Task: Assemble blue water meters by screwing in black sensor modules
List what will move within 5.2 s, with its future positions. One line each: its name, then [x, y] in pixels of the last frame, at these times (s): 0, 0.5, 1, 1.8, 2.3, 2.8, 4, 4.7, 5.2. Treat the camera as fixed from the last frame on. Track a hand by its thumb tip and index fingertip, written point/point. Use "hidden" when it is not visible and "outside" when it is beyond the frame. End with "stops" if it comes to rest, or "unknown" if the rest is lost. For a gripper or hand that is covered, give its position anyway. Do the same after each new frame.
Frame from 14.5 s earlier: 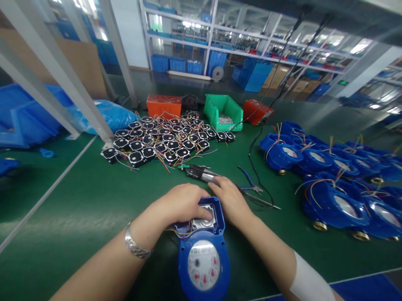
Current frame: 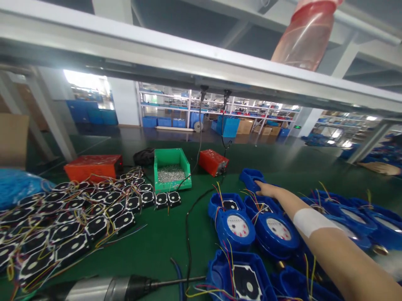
blue plastic meter housing: [252, 180] [252, 163] [150, 226] [122, 266] outside hidden hidden hidden hidden
blue plastic meter housing: hidden [271, 185] [196, 220] outside stops
right hand: [254, 190]/[255, 186] [256, 170]/[260, 170] [192, 265]/[194, 234] [129, 298]/[136, 276] unknown

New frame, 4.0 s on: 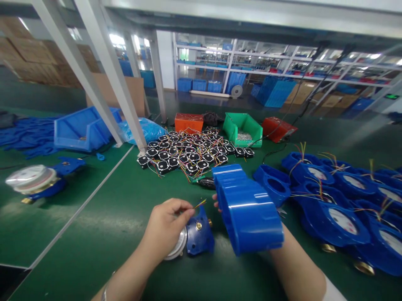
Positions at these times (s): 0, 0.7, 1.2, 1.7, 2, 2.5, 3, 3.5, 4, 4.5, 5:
blue plastic meter housing: [246, 209] [195, 205] [193, 207] [193, 208] [192, 209] [190, 209] [186, 210] [188, 220] [190, 229] [188, 232] [203, 237]
water meter body with white dial: [188, 237] [186, 241] [187, 241] [187, 242] [185, 242] [185, 240] [178, 233] [178, 233] [178, 233] [172, 235] [198, 247]
left hand: [192, 209]/[193, 213] [191, 203]/[187, 212] [192, 202]/[190, 209] [191, 200]/[188, 207] [190, 199]/[187, 208] [193, 198]/[190, 205] [151, 180]/[161, 180] [170, 214]/[172, 195] [171, 222]/[174, 203] [168, 229]/[174, 209] [187, 246]/[180, 223]
right hand: [231, 185]/[221, 186] [214, 190]/[207, 182] [211, 193]/[205, 184] [211, 193]/[205, 184] [210, 194]/[203, 187] [208, 194]/[202, 186] [206, 198]/[200, 188] [200, 204]/[204, 196] [196, 209]/[198, 212] [204, 196]/[203, 203] [200, 195]/[207, 199]

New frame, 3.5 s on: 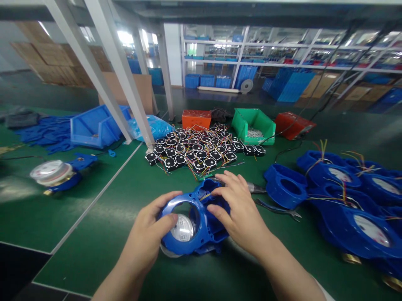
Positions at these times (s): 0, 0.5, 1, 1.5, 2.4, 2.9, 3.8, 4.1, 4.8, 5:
blue plastic meter housing: [195, 220] [197, 229] [195, 232] [210, 238] [218, 250] [218, 252] [217, 249] [214, 251] [221, 251] [222, 249]
water meter body with white dial: [183, 232] [183, 232] [178, 236] [205, 250] [217, 263] [220, 263] [220, 256] [218, 258] [232, 267] [232, 266]
left hand: [177, 213]/[179, 193] [177, 221]/[180, 201] [175, 228]/[180, 207] [193, 246]/[186, 222] [216, 240]/[209, 199] [212, 237]/[204, 201] [212, 232]/[207, 203] [211, 230]/[195, 199] [220, 232]/[205, 205] [216, 233]/[211, 208]
right hand: [208, 205]/[211, 196] [203, 209]/[205, 212] [212, 195]/[211, 202] [207, 194]/[214, 198] [239, 225]/[231, 216] [245, 230]/[232, 214] [234, 238]/[233, 212] [233, 240]/[230, 212] [266, 220]/[262, 218] [290, 227]/[290, 215]

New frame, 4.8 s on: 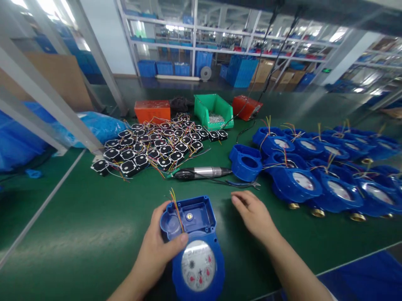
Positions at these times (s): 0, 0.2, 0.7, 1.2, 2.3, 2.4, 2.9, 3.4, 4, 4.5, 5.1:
blue plastic meter housing: [193, 245] [192, 244] [192, 245] [193, 244] [192, 244] [192, 244] [190, 245] [191, 244] [190, 242] [189, 236] [189, 236]
blue-handled cutting pliers: [245, 185] [245, 185] [237, 194] [252, 231] [240, 188] [208, 197] [172, 202] [177, 201] [228, 187] [226, 212] [226, 212]
left hand: [188, 228]/[173, 203] [182, 233]/[180, 204] [181, 236]/[179, 203] [181, 236]/[179, 203] [178, 239]/[178, 204] [177, 240]/[178, 203] [177, 237]/[177, 202] [177, 238]/[178, 203] [177, 237]/[179, 202] [175, 238]/[178, 202] [173, 241]/[179, 202]
right hand: [234, 197]/[231, 196] [253, 196]/[252, 186] [242, 199]/[246, 201] [252, 222]/[267, 203] [266, 191]/[265, 156] [250, 208]/[244, 160] [200, 212]/[194, 176] [200, 210]/[198, 177] [228, 194]/[226, 172] [207, 154]/[205, 143] [202, 157]/[205, 151]

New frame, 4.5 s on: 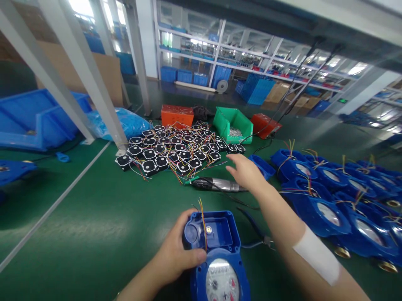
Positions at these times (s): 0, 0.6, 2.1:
blue plastic meter housing: [216, 254] [215, 254] [217, 272]
water meter body with white dial: [222, 281] [221, 281] [223, 293]
black sensor module with wires: hidden [220, 169] [222, 233]
left hand: [205, 254]/[201, 214] [204, 257]/[201, 214] [185, 264]/[192, 269]
right hand: [229, 168]/[227, 156] [219, 169]/[223, 163] [228, 240]/[213, 230]

